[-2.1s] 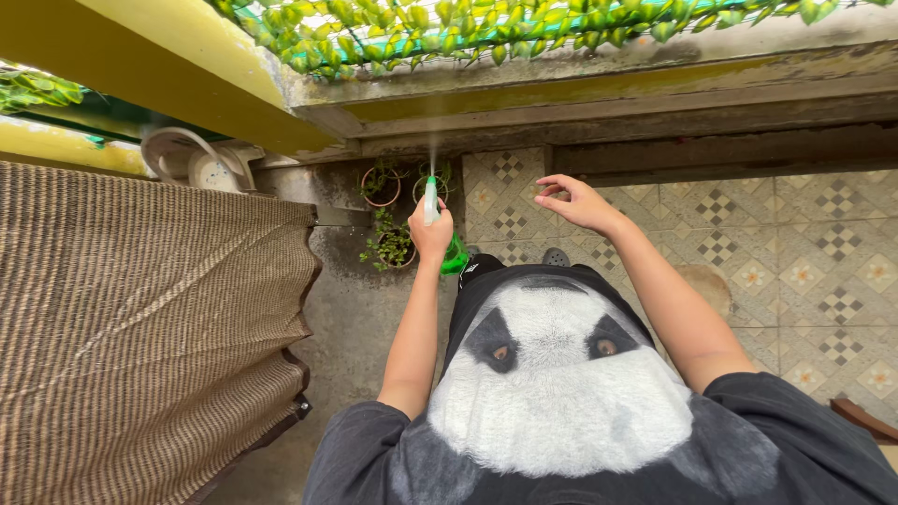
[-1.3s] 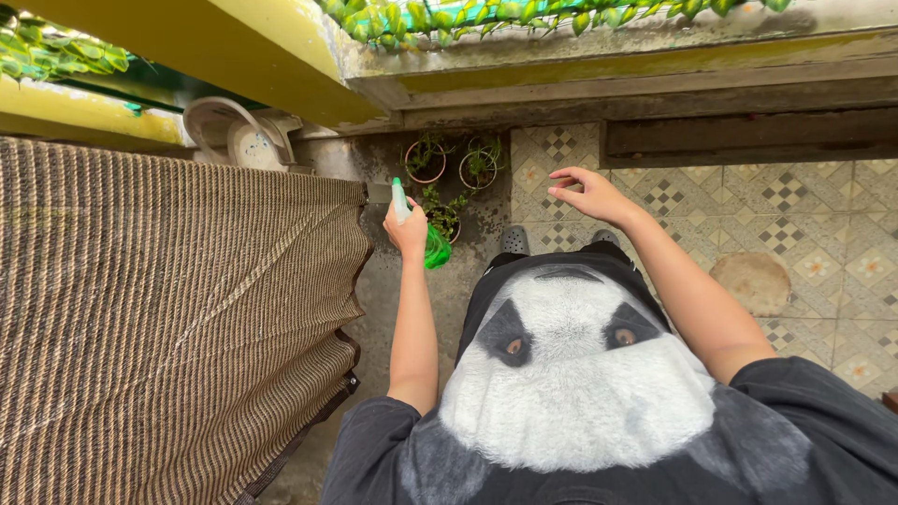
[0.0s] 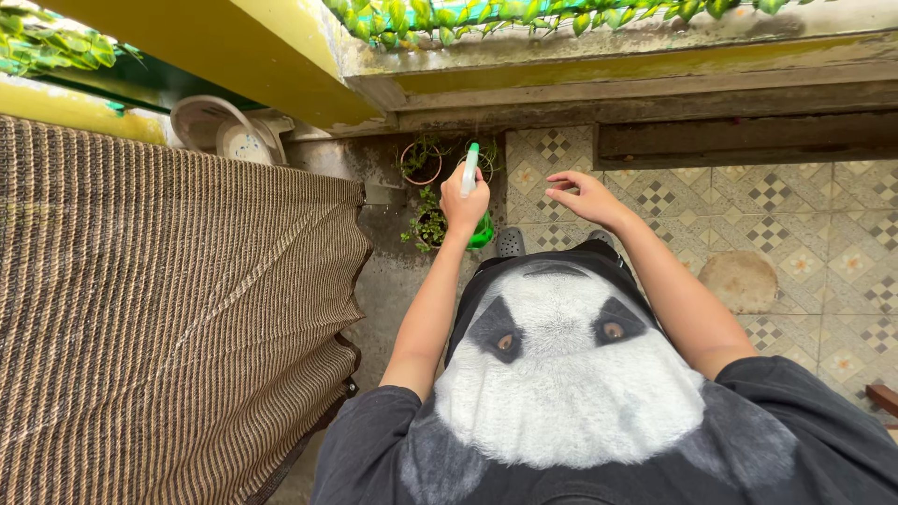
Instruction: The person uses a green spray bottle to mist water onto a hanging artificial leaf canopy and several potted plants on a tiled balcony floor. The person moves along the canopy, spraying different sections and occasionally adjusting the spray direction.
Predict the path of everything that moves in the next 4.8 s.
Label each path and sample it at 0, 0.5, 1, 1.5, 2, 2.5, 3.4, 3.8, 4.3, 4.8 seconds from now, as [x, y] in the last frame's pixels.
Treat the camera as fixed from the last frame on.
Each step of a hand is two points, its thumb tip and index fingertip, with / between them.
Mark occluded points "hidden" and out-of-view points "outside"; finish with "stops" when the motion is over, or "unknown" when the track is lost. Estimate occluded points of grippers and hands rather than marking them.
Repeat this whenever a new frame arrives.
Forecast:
green spray bottle with white trigger head: [474, 205] [455, 192] [444, 197] [460, 192] [536, 181] [649, 185] [754, 159] [753, 151] [770, 146] [756, 148]
left hand: [477, 178]/[480, 175] [451, 168]/[449, 159] [432, 172]/[434, 168] [454, 165]/[456, 162] [558, 145]/[536, 143] [624, 196]/[597, 131] [585, 89]/[575, 83] [598, 71]/[591, 72] [592, 100]/[587, 99] [590, 115]/[585, 112]
right hand: [549, 194]/[548, 180] [566, 190]/[564, 176] [563, 184]/[559, 169] [551, 188]/[547, 172] [515, 198]/[527, 131] [638, 168]/[656, 122] [737, 117]/[749, 122] [743, 116]/[748, 112] [773, 119]/[778, 101] [757, 117]/[756, 112]

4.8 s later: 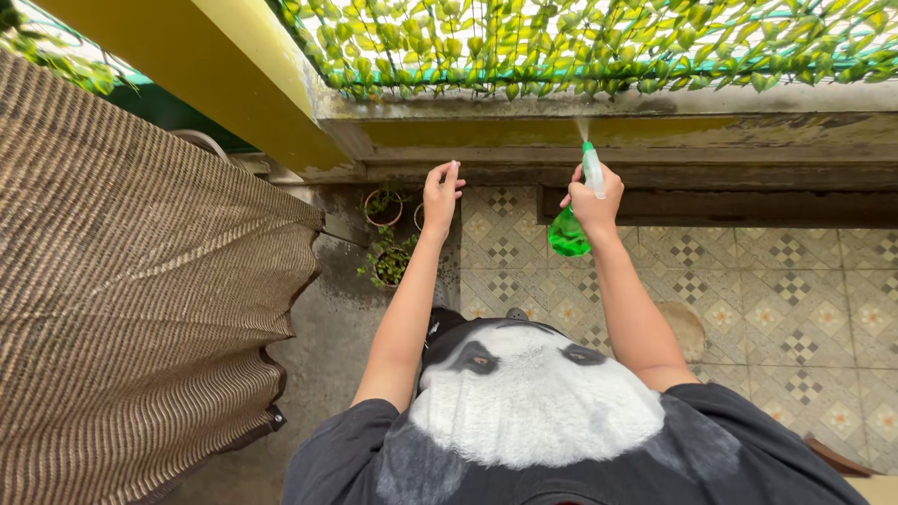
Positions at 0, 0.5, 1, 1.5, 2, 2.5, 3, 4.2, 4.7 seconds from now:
green spray bottle with white trigger head: [577, 209] [551, 206] [508, 196] [502, 199] [480, 206] [486, 224] [476, 227] [585, 261] [597, 279]
left hand: [453, 166]/[455, 164] [438, 162]/[444, 161] [413, 161]/[422, 160] [386, 165]/[397, 163] [378, 170]/[389, 169] [383, 173]/[394, 173] [390, 172]/[401, 172] [498, 197]/[505, 198] [557, 240]/[573, 220]
right hand: [576, 183]/[575, 178] [547, 178]/[546, 177] [502, 174]/[499, 166] [503, 173]/[503, 166] [478, 182]/[476, 179] [482, 200]/[478, 201] [467, 209]/[465, 205] [592, 240]/[589, 234] [602, 253]/[602, 248]

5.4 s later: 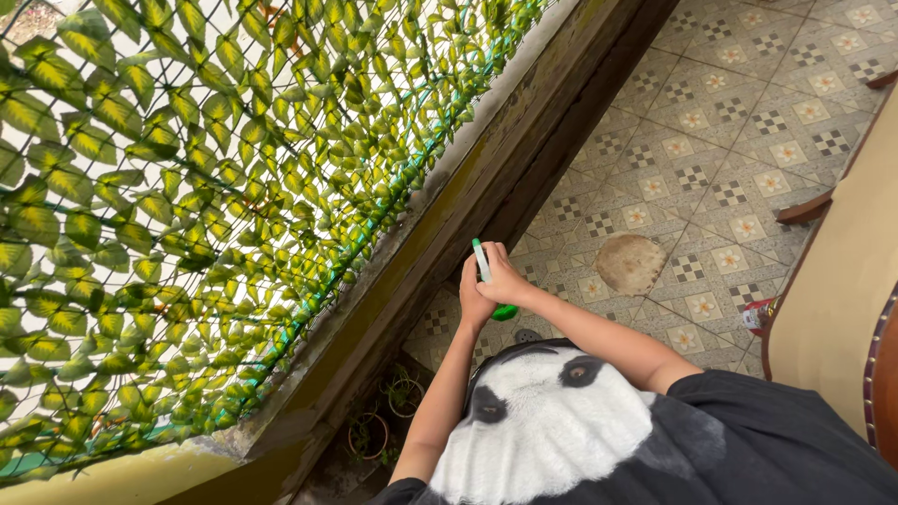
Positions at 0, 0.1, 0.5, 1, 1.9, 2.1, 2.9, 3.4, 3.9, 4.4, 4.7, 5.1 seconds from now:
green spray bottle with white trigger head: [494, 285] [491, 287] [474, 313] [422, 346] [445, 346] [458, 354] [480, 333] [477, 326] [477, 317] [502, 297] [534, 252] [562, 217]
left hand: [500, 276]/[484, 252] [500, 276]/[480, 254] [473, 293]/[464, 284] [412, 321]/[407, 320] [437, 329]/[432, 324] [447, 337]/[442, 335] [472, 315]/[471, 311] [471, 307]/[468, 302] [474, 300]/[473, 298] [502, 262]/[491, 268] [555, 246]/[506, 224] [519, 228]/[502, 217]
right hand: [482, 283]/[481, 249] [480, 285]/[473, 251] [499, 293]/[483, 253] [499, 286]/[486, 260] [514, 282]/[498, 267] [521, 274]/[505, 262] [527, 275]/[511, 266] [529, 270]/[515, 259] [531, 277]/[518, 266] [507, 305]/[484, 258] [512, 252]/[498, 224] [545, 205]/[537, 198]

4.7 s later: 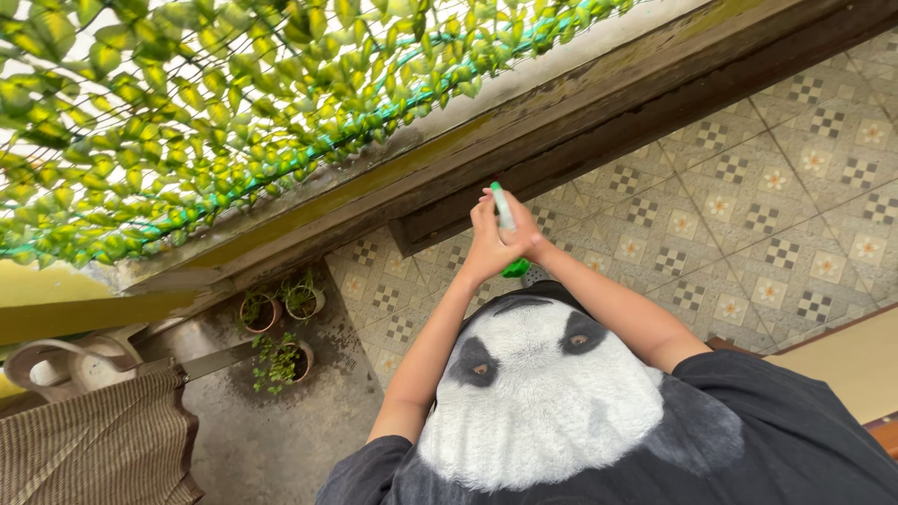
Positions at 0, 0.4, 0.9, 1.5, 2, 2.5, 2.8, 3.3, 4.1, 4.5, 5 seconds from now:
green spray bottle with white trigger head: [509, 236] [550, 211] [586, 190] [584, 199] [570, 212] [523, 223] [499, 232] [449, 251] [450, 276] [427, 279] [417, 256]
left hand: [533, 238]/[493, 196] [505, 205]/[492, 187] [478, 213]/[477, 210] [483, 228]/[481, 224] [503, 246]/[496, 235] [541, 230]/[502, 188] [508, 219]/[488, 197] [446, 232]/[440, 229] [444, 257]/[439, 254] [417, 260]/[414, 255] [406, 235]/[403, 228]
right hand: [488, 227]/[486, 193] [539, 192]/[534, 183] [577, 163]/[574, 161] [571, 175]/[566, 174] [554, 190]/[549, 192] [508, 220]/[501, 195] [497, 239]/[476, 194] [541, 226]/[530, 193] [529, 220]/[513, 203] [529, 220]/[512, 205] [518, 227]/[501, 214]

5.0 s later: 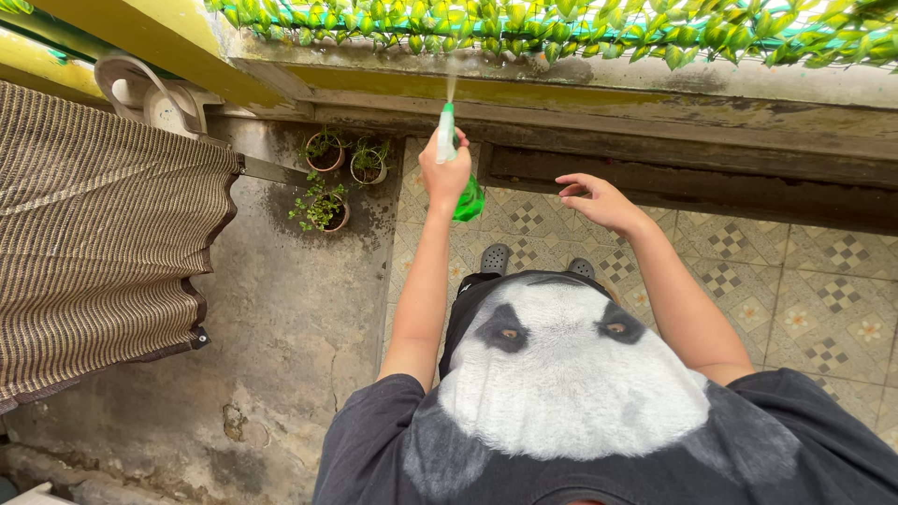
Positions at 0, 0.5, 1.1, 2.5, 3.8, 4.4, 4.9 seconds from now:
green spray bottle with white trigger head: [459, 171] [381, 176] [459, 174] [675, 178] [650, 180] [648, 209] [639, 187]
left hand: [460, 145]/[462, 137] [371, 148]/[370, 142] [461, 147]/[463, 139] [548, 167]/[549, 152] [546, 184]/[545, 173] [549, 186]/[548, 175] [537, 188]/[538, 178]
right hand: [566, 203]/[558, 182] [561, 206]/[553, 186] [546, 211]/[545, 178] [685, 149]/[687, 139] [653, 151]/[646, 144] [652, 175]/[644, 173] [642, 166]/[640, 150]

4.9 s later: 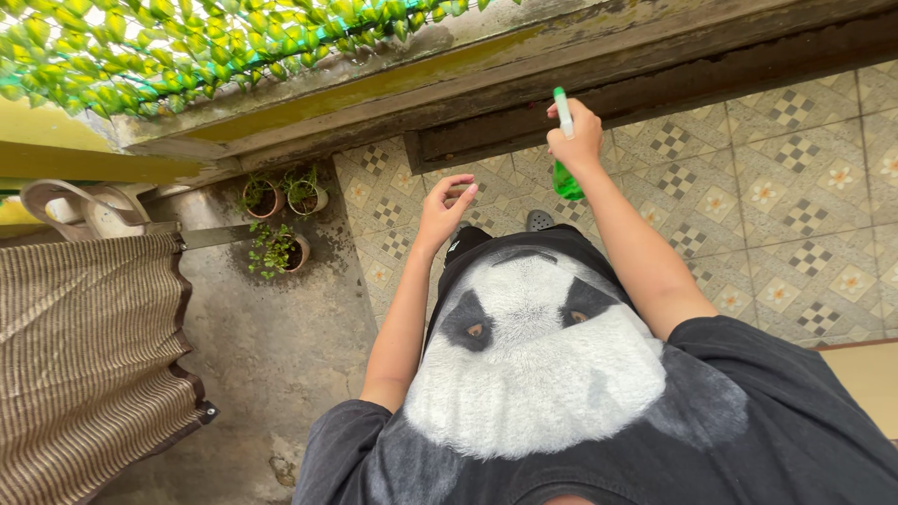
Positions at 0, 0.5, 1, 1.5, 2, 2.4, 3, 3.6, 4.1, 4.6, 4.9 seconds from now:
green spray bottle with white trigger head: [567, 151] [570, 141] [547, 150] [532, 164] [579, 176] [542, 181] [450, 180] [417, 224] [411, 240] [389, 213] [428, 194]
left hand: [473, 189]/[471, 178] [466, 187]/[464, 176] [465, 194]/[463, 182] [452, 208]/[450, 197] [457, 205]/[455, 194] [456, 205]/[454, 194] [469, 182]/[427, 147] [416, 206]/[407, 197] [408, 220]/[406, 216] [389, 200]/[380, 182] [432, 181]/[427, 161]
right hand: [561, 131]/[554, 118] [570, 120]/[566, 107] [538, 129]/[532, 125] [521, 140]/[516, 137] [575, 142]/[571, 138] [529, 162]/[522, 156] [438, 185]/[422, 152] [462, 206]/[432, 148] [494, 192]/[476, 156] [503, 180]/[490, 148] [518, 173]/[507, 142]

